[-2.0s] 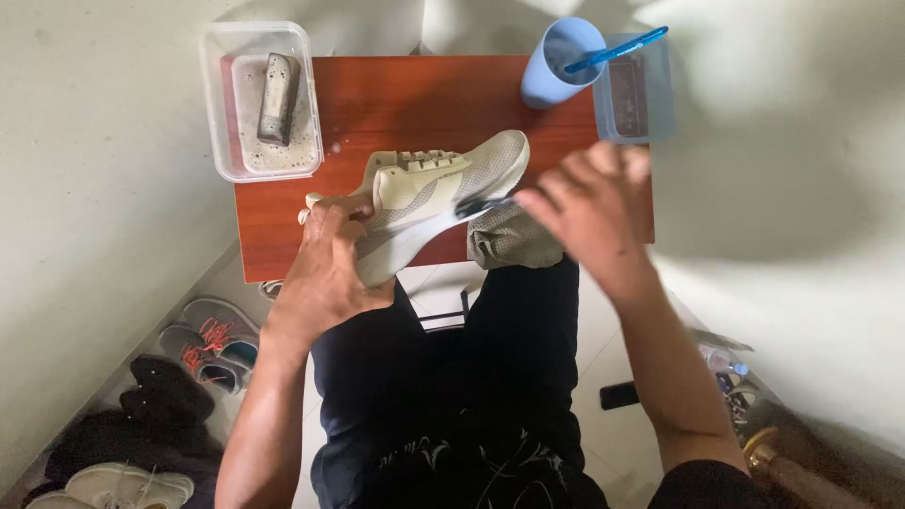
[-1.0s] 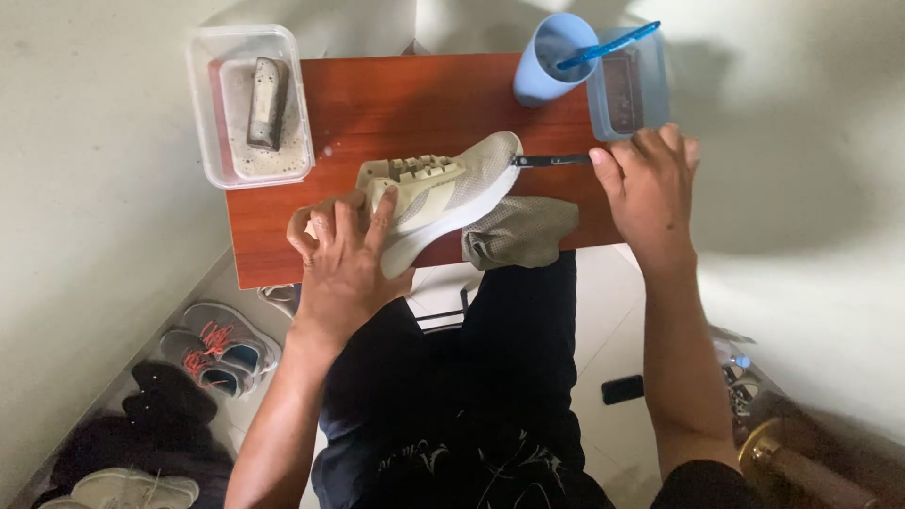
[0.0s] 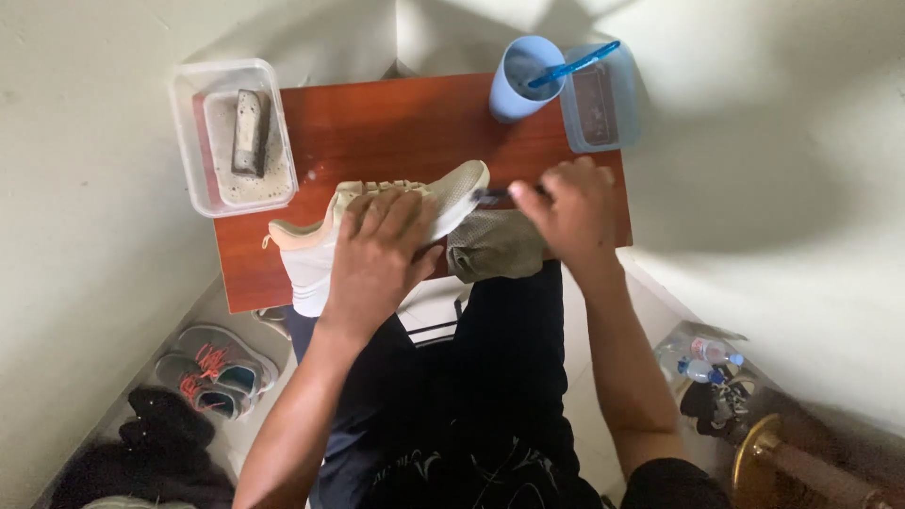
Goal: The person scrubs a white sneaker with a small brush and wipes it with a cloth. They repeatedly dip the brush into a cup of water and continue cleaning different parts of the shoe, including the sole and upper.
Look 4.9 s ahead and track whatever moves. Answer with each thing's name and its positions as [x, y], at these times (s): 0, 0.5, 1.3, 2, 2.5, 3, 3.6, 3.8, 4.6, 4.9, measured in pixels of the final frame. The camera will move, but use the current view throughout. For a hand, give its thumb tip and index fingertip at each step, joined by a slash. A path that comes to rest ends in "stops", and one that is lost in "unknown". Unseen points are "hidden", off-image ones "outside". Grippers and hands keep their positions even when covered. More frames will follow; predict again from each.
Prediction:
white and beige sneaker: [379, 230] [379, 235] [383, 245] [391, 258] stops
small black brush: [540, 192] [555, 190] [543, 223] [556, 241] [529, 263] [539, 255] [541, 226] [532, 231] [526, 248] [522, 252]
left hand: [442, 245]/[435, 206] [438, 252]/[450, 224] [441, 259]/[452, 233] [436, 269]/[448, 251] [434, 280]/[451, 261] [427, 280]/[443, 253] [427, 284]/[444, 259] [429, 281]/[442, 256] stops
right hand: [512, 189]/[548, 203] [517, 182]/[555, 200] [527, 214]/[521, 220] [517, 231]/[542, 248] [487, 251]/[511, 260] [496, 239]/[515, 248] [526, 195]/[525, 215] [515, 210]/[524, 238] [506, 233]/[515, 250] [504, 238]/[510, 259]

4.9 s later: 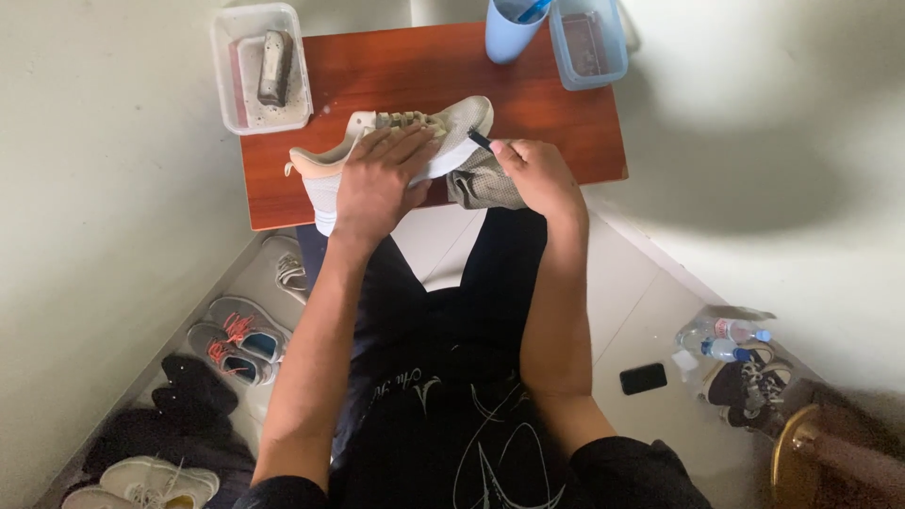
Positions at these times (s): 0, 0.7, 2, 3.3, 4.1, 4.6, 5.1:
small black brush: [515, 163] [518, 167] [521, 152] [545, 142] [521, 154] stops
left hand: [429, 181]/[435, 149] [428, 184]/[438, 139] [403, 185]/[400, 144] [406, 187]/[402, 146] [399, 186]/[400, 138] stops
right hand: [496, 145]/[504, 174] [482, 141]/[493, 165] [469, 143]/[485, 150] [507, 123]/[524, 133] [496, 125]/[524, 155] [489, 125]/[504, 150] [491, 128]/[504, 152]

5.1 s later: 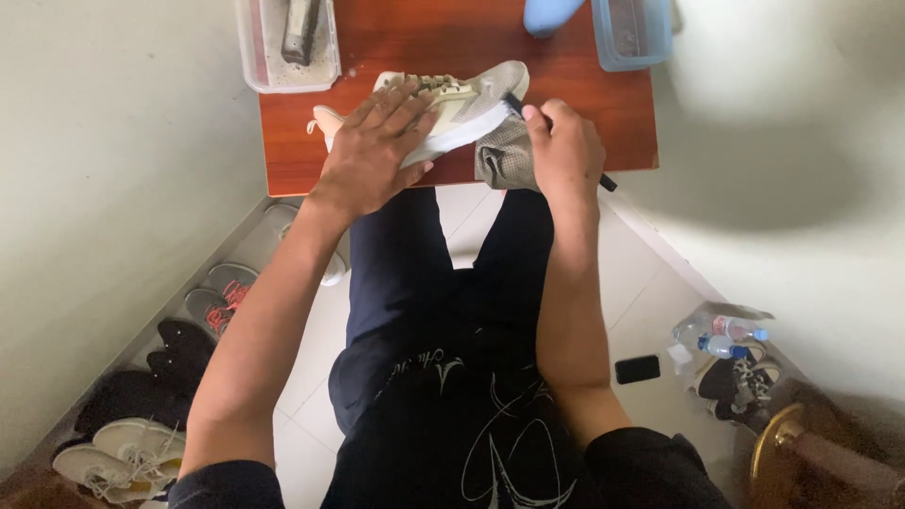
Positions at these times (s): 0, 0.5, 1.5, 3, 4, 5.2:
white and beige sneaker: [421, 120] [425, 119] [486, 6] [504, 93] [507, 97] [509, 109]
small black brush: [560, 141] [553, 145] [600, 51] [710, 23] [699, 59] [676, 99]
left hand: [430, 164]/[439, 110] [438, 163]/[439, 114] [484, 64]/outside [583, 128]/[566, 68] [586, 142]/[580, 89] [567, 158]/[553, 109]
right hand: [532, 107]/[542, 133] [519, 116]/[537, 146] [612, 23]/[585, 54] [621, 28]/[647, 69] [637, 39]/[646, 86] [617, 76]/[624, 120]

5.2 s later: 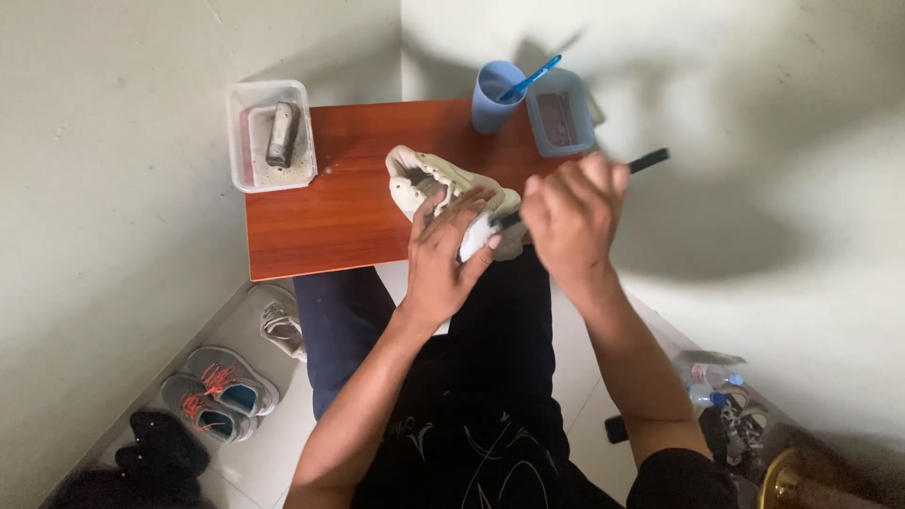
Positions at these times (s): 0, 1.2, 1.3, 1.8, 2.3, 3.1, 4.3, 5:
white and beige sneaker: [452, 202] [456, 197] [457, 198] [457, 195] [451, 199] [435, 210] [428, 196] [430, 201]
small black brush: [580, 189] [584, 207] [598, 199] [586, 209] [577, 191] [537, 204] [542, 207] [508, 225]
left hand: [504, 237]/[487, 201] [516, 243]/[502, 206] [518, 241]/[504, 204] [524, 240]/[508, 199] [511, 244]/[498, 212] [485, 262]/[467, 238] [454, 258]/[435, 236] [459, 276]/[446, 253]
right hand: [531, 175]/[545, 206] [529, 202]/[541, 227] [557, 184]/[564, 215] [528, 197]/[544, 227] [536, 179]/[549, 211] [511, 183]/[532, 228] [525, 183]/[539, 225] [469, 215]/[488, 245]

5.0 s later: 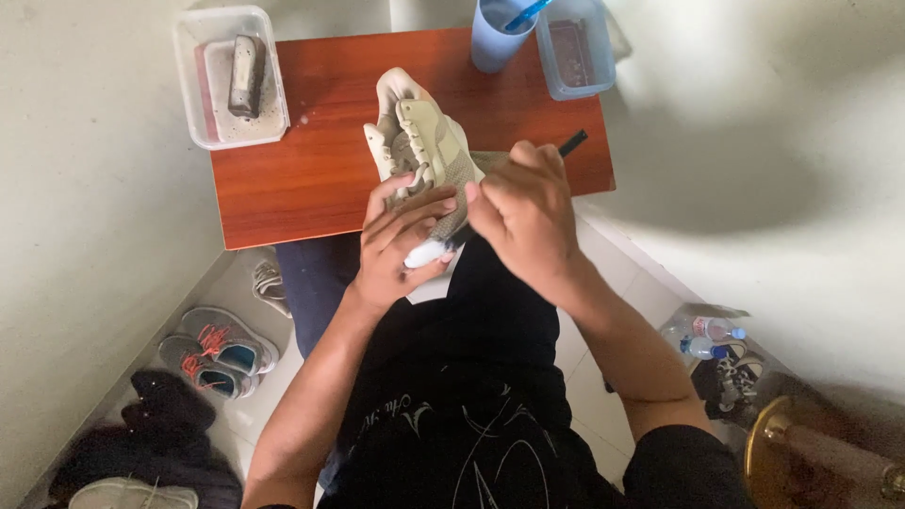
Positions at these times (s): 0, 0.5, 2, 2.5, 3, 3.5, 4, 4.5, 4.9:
white and beige sneaker: [421, 164] [427, 169] [432, 171] [418, 163] [405, 157] [447, 156] [449, 156] [446, 147] [437, 75]
small black brush: [515, 191] [528, 192] [534, 194] [557, 177] [546, 188] [588, 168] [600, 157] [583, 146] [585, 86]
left hand: [458, 253]/[442, 227] [459, 258]/[439, 235] [461, 265]/[445, 239] [438, 251]/[417, 227] [437, 188]/[400, 162] [512, 202]/[494, 161] [520, 206]/[500, 166] [508, 186]/[483, 148] [474, 108]/[438, 56]
right hand: [469, 179]/[491, 213] [496, 174]/[509, 206] [504, 174]/[515, 213] [533, 150]/[545, 200] [535, 157]/[535, 200] [531, 154]/[554, 192] [541, 140]/[560, 183] [575, 109]/[577, 159] [592, 83]/[597, 90]

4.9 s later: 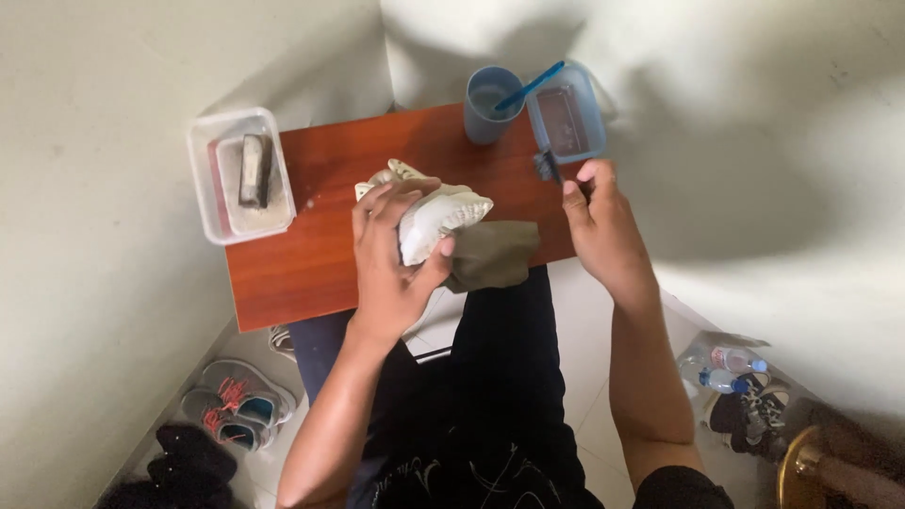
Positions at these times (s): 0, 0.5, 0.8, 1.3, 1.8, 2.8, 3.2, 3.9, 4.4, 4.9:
white and beige sneaker: [424, 211] [438, 160] [432, 159] [429, 166] [424, 171] [429, 202] [431, 213] [422, 251] [411, 288] [410, 331]
small black brush: [571, 182] [579, 136] [581, 133] [548, 120] [514, 112] [569, 160] [561, 198] [527, 252] [512, 296] [507, 292]
left hand: [461, 238]/[425, 193] [460, 186]/[428, 133] [450, 184]/[416, 134] [457, 197]/[424, 147] [463, 210]/[429, 160] [473, 251]/[448, 215] [490, 270]/[470, 228] [467, 322]/[443, 298] [467, 362]/[434, 339] [444, 384]/[409, 359]
right hand: [577, 182]/[583, 184] [582, 137]/[575, 122] [582, 137]/[574, 124] [546, 121]/[536, 113] [510, 120]/[503, 126] [547, 150]/[558, 182] [505, 206]/[536, 237] [494, 239]/[525, 273] [480, 280]/[510, 320] [480, 274]/[504, 317]

